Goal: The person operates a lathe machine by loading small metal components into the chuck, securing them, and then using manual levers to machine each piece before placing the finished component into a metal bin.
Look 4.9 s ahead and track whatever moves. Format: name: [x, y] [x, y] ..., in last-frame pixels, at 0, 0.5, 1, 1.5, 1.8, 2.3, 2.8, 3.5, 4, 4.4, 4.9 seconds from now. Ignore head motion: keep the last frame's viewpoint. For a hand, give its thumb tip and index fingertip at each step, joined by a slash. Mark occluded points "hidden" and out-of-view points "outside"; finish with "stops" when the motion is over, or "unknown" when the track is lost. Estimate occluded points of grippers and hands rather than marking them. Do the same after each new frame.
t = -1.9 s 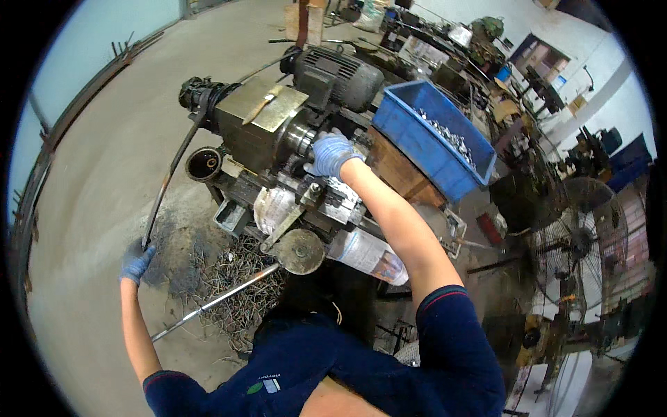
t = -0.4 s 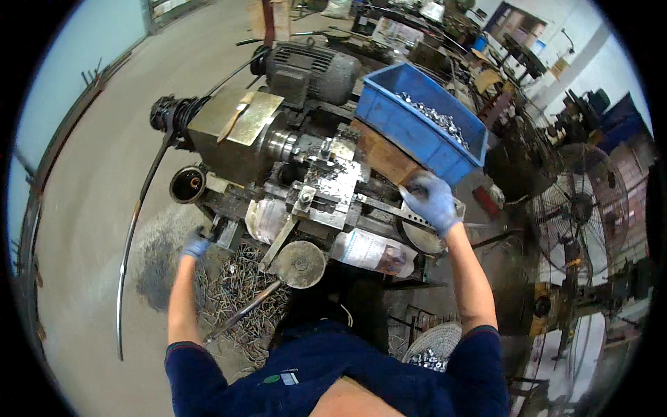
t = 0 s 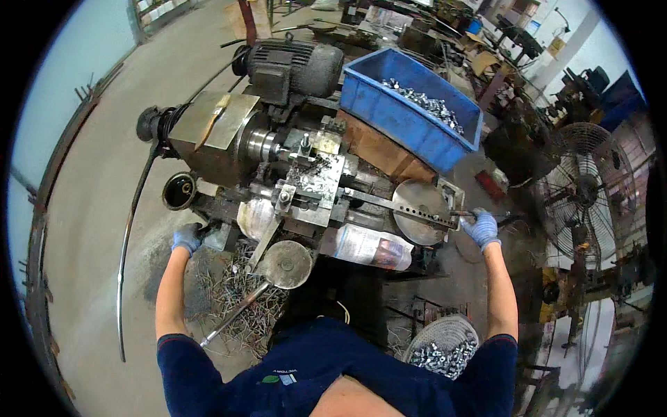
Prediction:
long curved steel clamp lever: [128, 229] [128, 229] [128, 229] [128, 229] [128, 229] [128, 229] [128, 229] [136, 235] [143, 231] [143, 217] [134, 221]
chrome lever with small disc: [236, 313] [224, 317] [225, 307] [224, 308] [228, 312] [220, 325] stops
steel feed lever with large disc: [482, 215] [482, 226] [467, 294] [463, 287] [483, 229] [482, 219] stops
small silver metal fitting: [280, 149] [280, 149] [280, 149] [280, 149] [280, 149] [280, 149] [280, 149] [278, 148] [337, 119] hidden hidden
left hand: [202, 235]/[200, 230] [235, 313]/[233, 301] [234, 312]/[234, 303] [236, 314]/[235, 304] [238, 314]/[238, 305] [200, 242]/[191, 231] [215, 236]/[210, 236] [139, 259]/[129, 259] [151, 255]/[150, 256] [145, 243]/[143, 242] [139, 238]/[138, 240]
right hand: [463, 218]/[472, 212] [475, 234]/[485, 223] [459, 287]/[468, 293] [453, 283]/[470, 279] [479, 225]/[490, 221] [445, 268]/[459, 265] [446, 268]/[452, 266] [269, 173]/[282, 152] [335, 123]/[357, 130] [458, 204]/[466, 196] [421, 352]/[430, 349]

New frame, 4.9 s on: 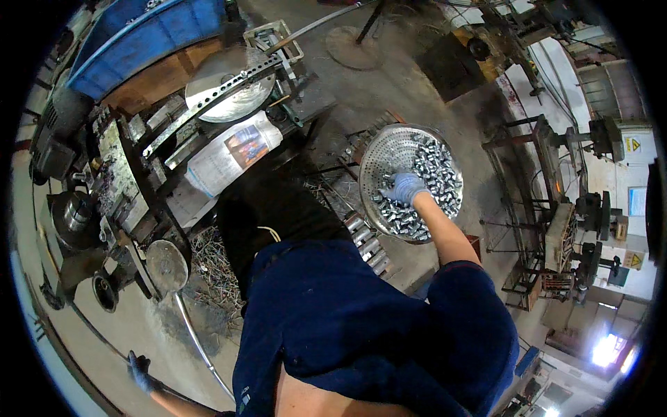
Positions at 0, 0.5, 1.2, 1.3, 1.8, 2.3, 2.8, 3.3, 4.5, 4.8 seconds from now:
long curved steel clamp lever: [115, 351] [104, 336] [127, 352] [135, 355] [141, 360] [130, 364] [130, 363] [119, 364] stops
chrome lever with small disc: [200, 349] [200, 349] [200, 349] [200, 349] [200, 349] [200, 349] [200, 349] [200, 349] [197, 335] [195, 330]
steel feed lever with large disc: [313, 25] [313, 25] [313, 25] [313, 25] [313, 25] [313, 25] [313, 25] [313, 25] [368, 56] [374, 105]
small silver metal fitting: hidden [394, 175] [239, 175] [211, 177] [93, 190] [85, 190] [92, 193] stops
left hand: [130, 353]/[133, 353] [122, 342]/[124, 342] [143, 353]/[144, 351] [152, 355]/[152, 355] [170, 369]/[168, 371] [151, 380]/[150, 380] [150, 380]/[146, 378] [121, 353]/[115, 354] [212, 322]/[203, 317] [205, 320]/[200, 314]
right hand: [383, 193]/[391, 182] [384, 179]/[398, 174] [146, 179]/[130, 159] [105, 222]/[92, 199] [100, 219]/[93, 189] [84, 220]/[84, 195] [200, 62]/[209, 51] [310, 69]/[319, 67] [356, 65]/[367, 54] [359, 106]/[376, 102]

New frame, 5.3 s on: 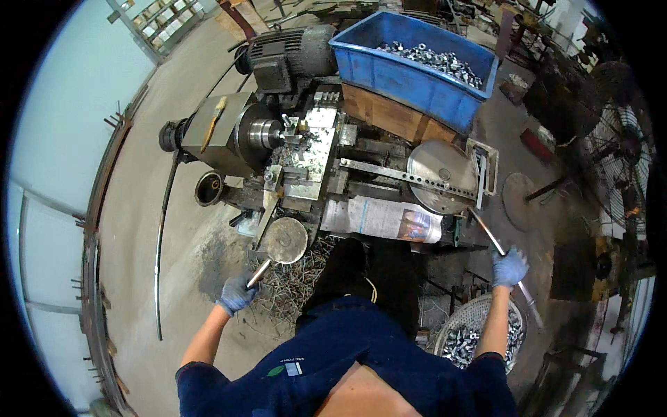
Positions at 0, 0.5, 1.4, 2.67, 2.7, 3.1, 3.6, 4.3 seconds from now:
long curved steel clamp lever: [160, 231] [160, 231] [160, 231] [176, 228] [176, 228] [173, 226] [173, 219] [172, 220]
steel feed lever with large disc: [505, 260] [514, 175] stops
small silver metal fitting: [283, 134] [283, 134] [283, 134] [392, 46] [392, 46] hidden hidden hidden
small silver metal fitting: hidden hidden hidden hidden hidden hidden [452, 336] [495, 292]
left hand: [257, 289]/[256, 283] [247, 266]/[252, 268] [248, 225]/[243, 224] [187, 241]/[187, 243] [186, 241]/[187, 242] [179, 239]/[182, 239] stops
right hand: [498, 251]/[514, 246] [488, 189]/[508, 169] [462, 203]/[471, 199] [371, 62]/[388, 48] [381, 57]/[397, 38] [503, 212]/[515, 213] [453, 338]/[466, 338] [518, 315]/[501, 306]

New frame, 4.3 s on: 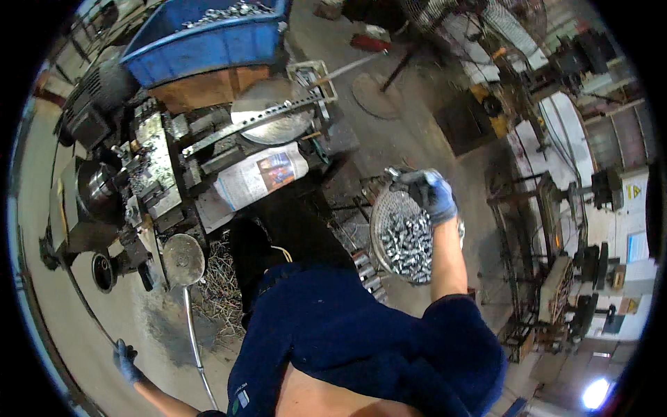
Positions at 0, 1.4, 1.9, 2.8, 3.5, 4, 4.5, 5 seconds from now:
long curved steel clamp lever: [102, 328] [121, 352] [95, 346] stops
chrome lever with small disc: [195, 346] [195, 346] [195, 346] [195, 346] [196, 334] [195, 331] [199, 334] [197, 350]
steel feed lever with large disc: [350, 67] [350, 67] [350, 67] [350, 67] [397, 111] [395, 156] [380, 101] [356, 73]
small silver metal fitting: [393, 173] [116, 175] [123, 172] stops
left hand: [119, 339]/[121, 340] [154, 363]/[151, 367] [118, 371]/[113, 370] [148, 286]/[146, 282] [206, 324]/[200, 320] [204, 324]/[199, 317] [209, 326]/[203, 323] [152, 292]/[143, 290]
right hand: [429, 176]/[407, 179] [98, 186]/[112, 168] [95, 187]/[111, 163] [332, 90]/[342, 85] [393, 118]/[402, 111] [389, 159]/[402, 157] [370, 101]/[383, 89] [343, 140]/[356, 126]

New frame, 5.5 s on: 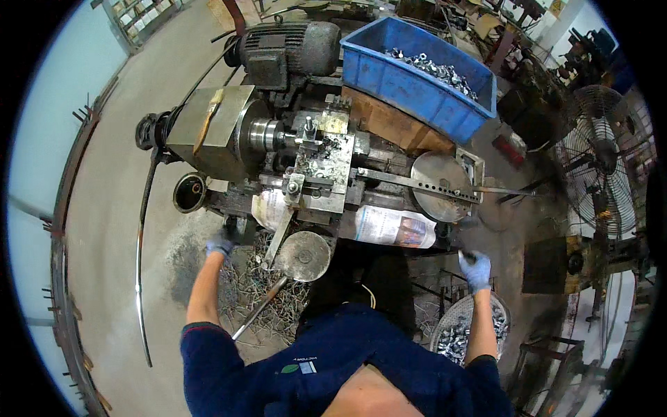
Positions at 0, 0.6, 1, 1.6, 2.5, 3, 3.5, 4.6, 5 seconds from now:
long curved steel clamp lever: [140, 238] [140, 238] [155, 257] [153, 239] [153, 238] [153, 257] [152, 289] [119, 258] [137, 255]
small silver metal fitting: [287, 136] [278, 135] [271, 137] hidden hidden hidden hidden hidden hidden
small silver metal fitting: hidden hidden hidden hidden [450, 314] [441, 228] [283, 140] stops
left hand: [237, 231]/[229, 232] [123, 244]/[120, 242] [169, 282]/[165, 288] [159, 258]/[159, 258] [155, 255]/[154, 258] [163, 260]/[165, 261] [170, 299]/[160, 298] [133, 259]/[129, 254] [234, 233]/[228, 230]
right hand: [460, 254]/[469, 252] [275, 163]/[288, 140] [273, 166]/[279, 146] [422, 133]/[429, 109] [449, 311]/[454, 318] [442, 244]/[444, 236] [276, 165]/[297, 144] [298, 142]/[306, 132] [470, 203]/[476, 204]

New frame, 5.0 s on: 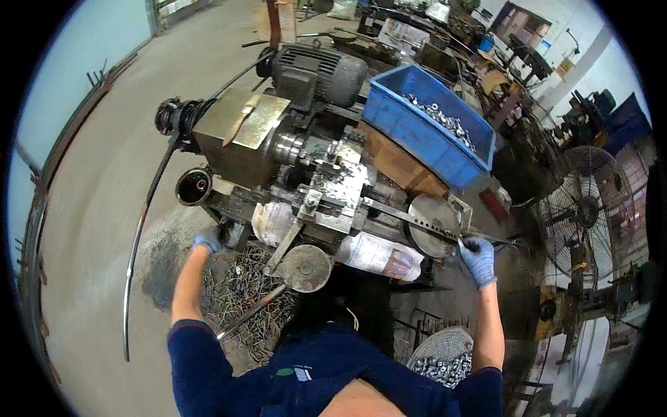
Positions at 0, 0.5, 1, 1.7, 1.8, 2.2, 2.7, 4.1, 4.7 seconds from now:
long curved steel clamp lever: [139, 229] [139, 229] [139, 229] [139, 229] [139, 229] [139, 229] [139, 229] [131, 225] [150, 240]
chrome lever with small disc: [253, 311] [253, 311] [253, 311] [242, 308] [239, 306] [239, 307] [240, 310] [228, 325] [228, 325]
steel feed lever with large disc: [494, 240] [494, 240] [488, 235] [472, 297] [470, 302] [464, 300] [483, 233] [493, 240] [493, 240]
lathe carriage with tool posts: [339, 186] [339, 186] [332, 185] [327, 183] [327, 183] [331, 183] [337, 185] [337, 200] [337, 200]
left hand: [228, 236]/[222, 233] [220, 234]/[212, 234] [212, 240]/[208, 235] [253, 308]/[245, 303] [251, 308]/[243, 304] [253, 309]/[248, 300] [257, 315]/[249, 311] [155, 219]/[153, 210] [155, 261]/[148, 266]
right hand: [458, 243]/[463, 244] [466, 239]/[470, 241] [472, 242]/[483, 228] [462, 295]/[471, 297] [459, 298]/[468, 301] [456, 297]/[466, 297] [470, 230]/[486, 223] [306, 177]/[310, 162] [295, 176]/[303, 160]

